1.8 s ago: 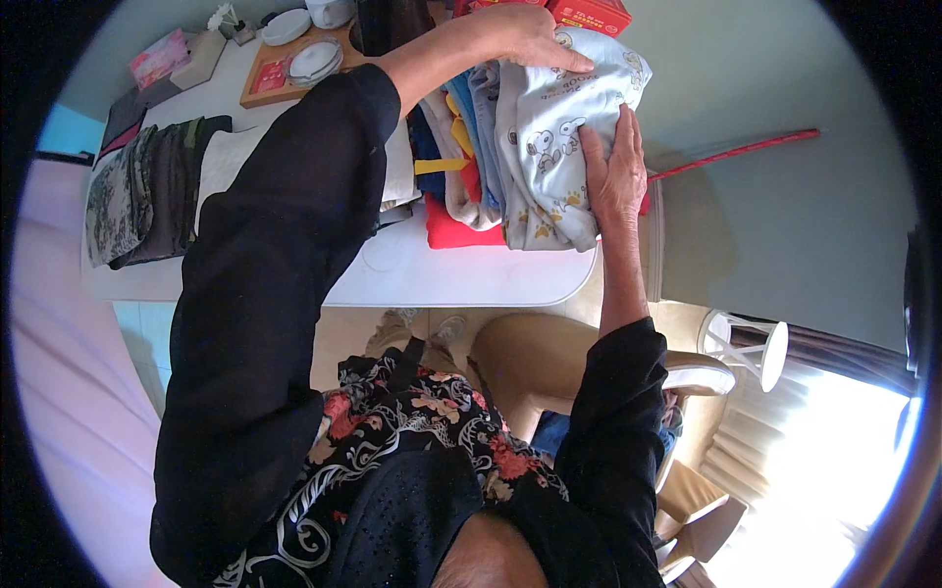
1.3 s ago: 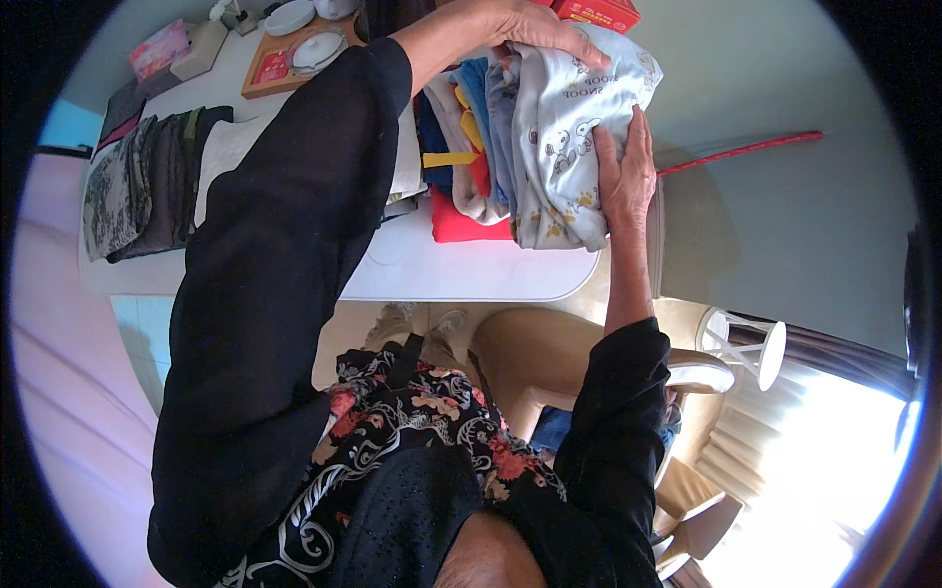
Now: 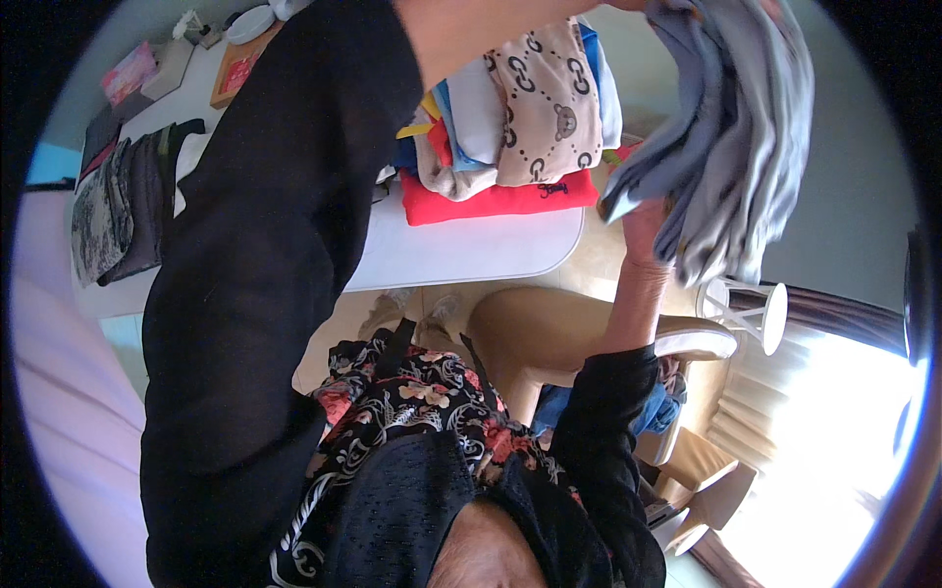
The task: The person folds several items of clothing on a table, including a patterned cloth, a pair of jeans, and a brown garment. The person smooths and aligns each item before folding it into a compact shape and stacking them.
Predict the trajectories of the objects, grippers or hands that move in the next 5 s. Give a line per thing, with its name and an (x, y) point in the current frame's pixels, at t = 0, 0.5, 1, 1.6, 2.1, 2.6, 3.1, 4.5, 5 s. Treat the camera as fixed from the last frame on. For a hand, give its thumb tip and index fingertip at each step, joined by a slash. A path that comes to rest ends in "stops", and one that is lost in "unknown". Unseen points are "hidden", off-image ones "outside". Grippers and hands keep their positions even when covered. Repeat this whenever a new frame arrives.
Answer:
bundle of folded light-blue cartoon-print clothes: (724, 140) (524, 79) (527, 73) (550, 83) (556, 91) (583, 100) (602, 62) (571, 34) (561, 105)
beige bear-and-chain patterned garment: (545, 103) (545, 103) (545, 103) (545, 103) (545, 103) (571, 160) (590, 123) hidden (780, 180)
left hand: (775, 18)/(749, 24) (450, 64)/(436, 58) (367, 49)/(358, 50) (550, 37)/(557, 8) (557, 32)/(554, 2) (487, 103)/(538, 50) (506, 44)/(527, 5) (485, 5)/outside (551, 155)/(556, 111)
right hand: (741, 213)/(706, 150) (636, 74)/(611, 70) (643, 73)/(645, 67) (571, 55)/(581, 31) (491, 184)/(535, 124) (557, 145)/(558, 123) (621, 88)/(627, 83) unknown

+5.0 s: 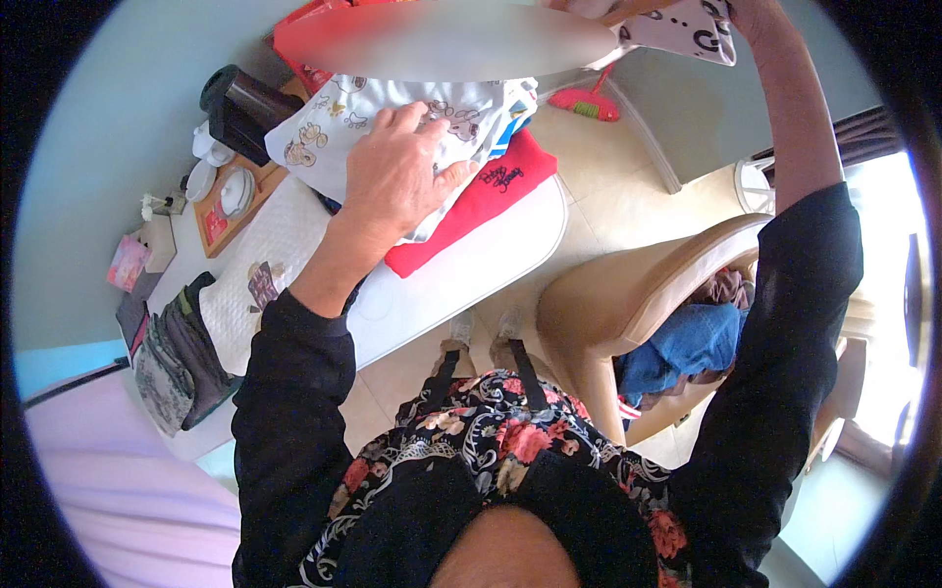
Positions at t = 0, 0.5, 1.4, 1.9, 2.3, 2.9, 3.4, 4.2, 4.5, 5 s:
beige bear-and-chain patterned garment: (670, 29) (318, 50) (267, 69) (365, 77) (374, 102) (358, 112) (414, 174) (401, 139) (382, 122) (360, 125)
left hand: (460, 161)/(441, 122) (266, 73)/(359, 35) (224, 114)/(249, 97) (259, 131)/(270, 115) (270, 139)/(268, 127) (294, 171)/(272, 162) (387, 249)/(366, 194) (297, 198)/(312, 201) (289, 173)/(304, 176) (256, 163)/(267, 164)

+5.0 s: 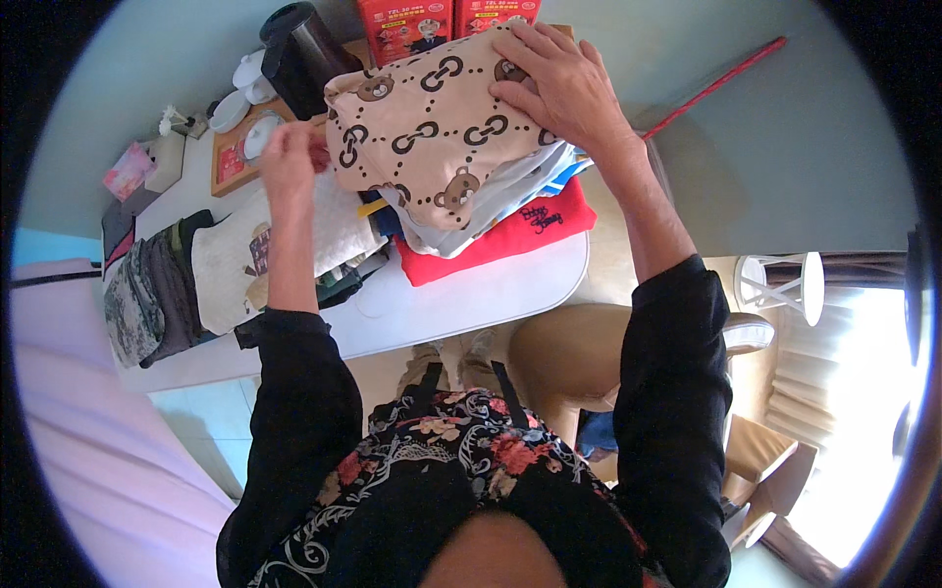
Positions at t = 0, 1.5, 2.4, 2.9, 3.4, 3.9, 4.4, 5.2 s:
beige bear-and-chain patterned garment: (434, 125) (468, 140) (543, 132) stops
blue jeans with frayed hems: (598, 431) (598, 431) (598, 431) (598, 431) (598, 431) (598, 431) (598, 431) (663, 459)
left hand: (302, 119)/(312, 123) (562, 80)/(543, 31) (560, 102)/(565, 52) (545, 77)/(548, 29) (543, 106)/(565, 59) (619, 379)/(652, 354) (619, 362)/(654, 342) (650, 395)/(683, 394)
right hand: (497, 85)/(499, 40) (437, 211)/(449, 212) (573, 110)/(591, 84) (594, 350)/(617, 337) (598, 375)/(629, 366) (570, 439)/(594, 438) (565, 491)/(560, 493) (563, 497)/(560, 499)

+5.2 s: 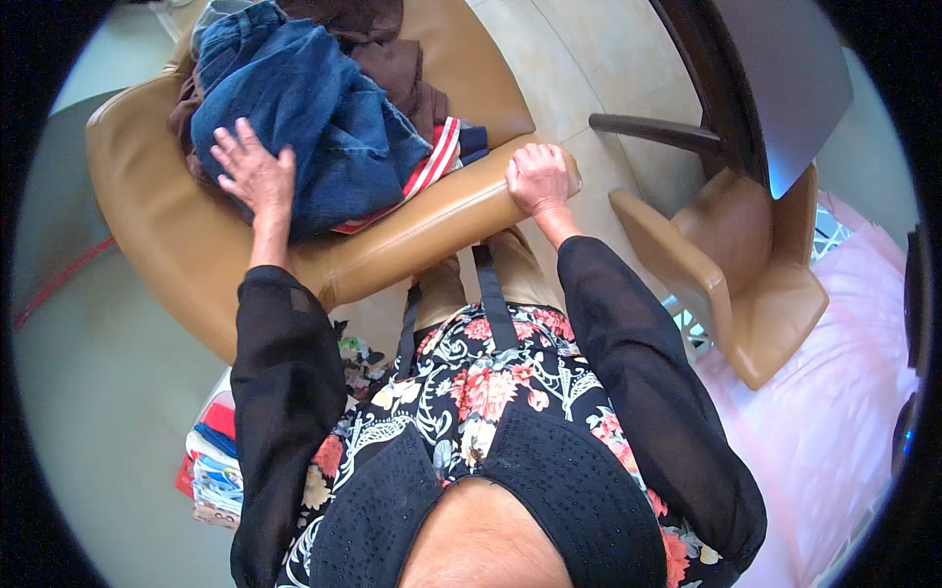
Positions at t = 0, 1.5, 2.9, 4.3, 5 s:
blue jeans with frayed hems: (309, 125) (509, 207) (615, 234) (727, 281) (691, 262)
left hand: (280, 147)/(238, 120) (547, 313)/(547, 306) (490, 304)/(487, 300) (782, 263)/(782, 249) (630, 245)/(613, 258)
right hand: (511, 162)/(519, 164) (587, 203)/(566, 169) (705, 298)/(700, 293) (728, 275)/(721, 253) (754, 255)/(753, 224)

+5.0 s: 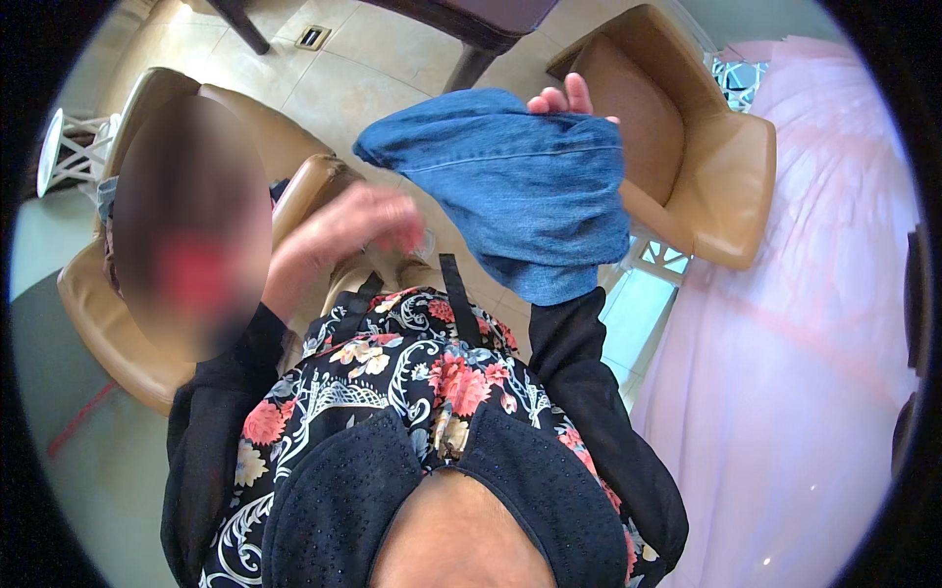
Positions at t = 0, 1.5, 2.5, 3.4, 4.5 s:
blue jeans with frayed hems: (523, 184) (428, 99) (410, 164) (461, 186) (424, 218)
left hand: (415, 204)/(417, 231) (444, 215)/(447, 194) (398, 209)/(407, 207) (410, 230)/(418, 190) (356, 258)/(378, 236)
right hand: (624, 126)/(576, 80) (471, 181)/(501, 147) (408, 250)/(405, 243) (497, 193)/(493, 182) (459, 230)/(450, 222)

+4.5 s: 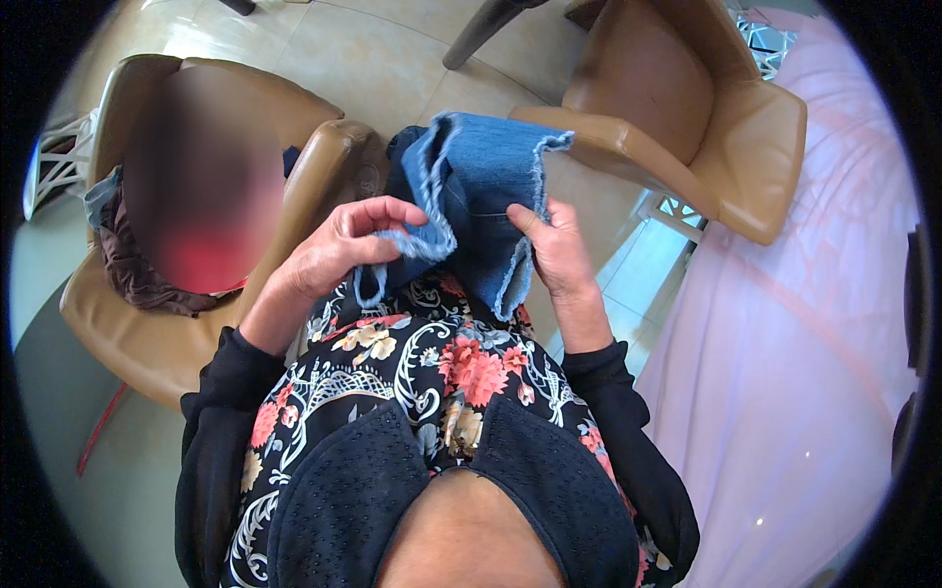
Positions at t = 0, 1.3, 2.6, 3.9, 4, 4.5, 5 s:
blue jeans with frayed hems: (471, 198) (479, 184) (478, 157) (554, 145) (540, 144) (514, 139) (488, 135)
left hand: (399, 250)/(420, 221) (407, 256)/(417, 249) (202, 44)/(198, 41) (537, 162)/(536, 151) (525, 169)/(524, 158) (499, 172)/(502, 156) (491, 210)/(483, 189)
right hand: (508, 209)/(497, 199) (598, 262)/(598, 251) (682, 330)/(685, 332) (570, 171)/(572, 157) (541, 168)/(551, 144) (514, 168)/(531, 136) (515, 183)/(502, 151)

